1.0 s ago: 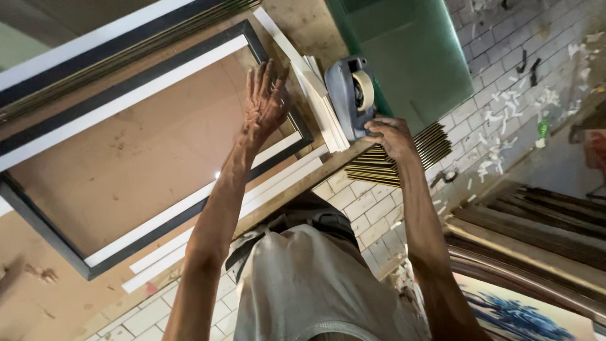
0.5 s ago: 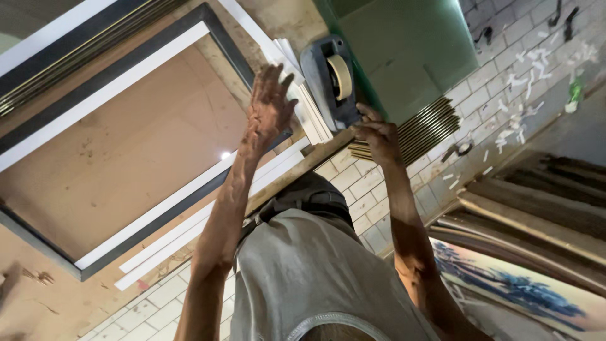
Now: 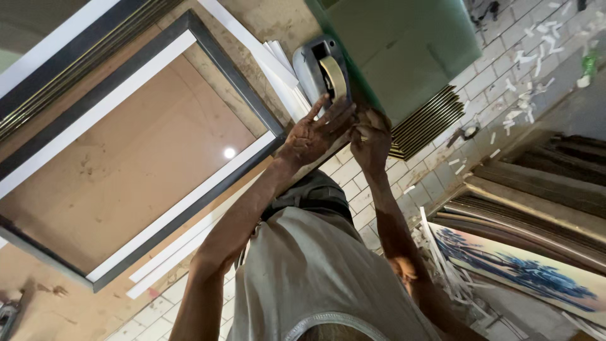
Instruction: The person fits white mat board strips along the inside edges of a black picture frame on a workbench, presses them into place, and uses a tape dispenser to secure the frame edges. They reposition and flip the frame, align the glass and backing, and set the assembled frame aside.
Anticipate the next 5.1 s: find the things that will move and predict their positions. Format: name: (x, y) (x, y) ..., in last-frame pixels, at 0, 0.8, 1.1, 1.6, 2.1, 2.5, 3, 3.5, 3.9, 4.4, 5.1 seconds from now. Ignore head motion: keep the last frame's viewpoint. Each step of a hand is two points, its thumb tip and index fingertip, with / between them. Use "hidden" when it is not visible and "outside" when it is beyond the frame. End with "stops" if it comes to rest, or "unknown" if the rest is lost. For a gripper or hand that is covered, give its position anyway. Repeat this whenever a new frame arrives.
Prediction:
short white mat board strip: (238, 31) (238, 31) (251, 20) (236, 90) (230, 88) (229, 91) (227, 88) stops
left hand: (333, 134)/(352, 116) (259, 131)/(260, 107) (223, 124)/(211, 104) (215, 69)/(191, 42) (218, 66)/(196, 38) (225, 67)/(205, 39) (225, 63)/(202, 34) (227, 63)/(202, 32) (228, 61)/(204, 33) (232, 60)/(211, 34) (228, 59)/(204, 34)
right hand: (357, 131)/(356, 127) (247, 39)/outside (261, 29)/outside (243, 88)/(242, 40) (240, 85)/(238, 35) (252, 82)/(252, 34) (234, 28)/(230, 20) (213, 30)/(206, 18) (215, 19)/(209, 12) (217, 23)/(212, 19) (212, 21)/(203, 14)

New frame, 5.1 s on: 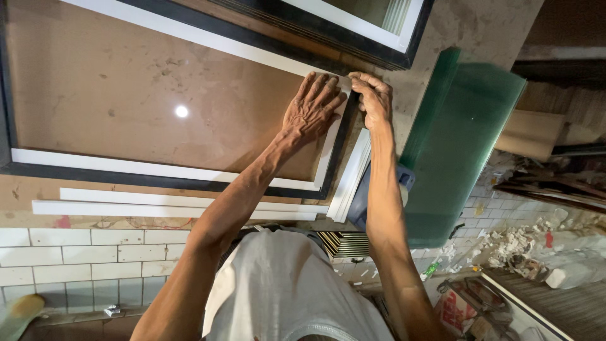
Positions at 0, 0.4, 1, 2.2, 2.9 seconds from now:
left hand: (341, 116)/(348, 90) (340, 116)/(349, 87) (340, 118)/(348, 88) (339, 118)/(346, 79) (336, 118)/(340, 75)
right hand: (353, 84)/(352, 73) (352, 83)/(352, 72) (352, 83)/(352, 73) (354, 81)/(352, 69) (359, 100)/(352, 78)

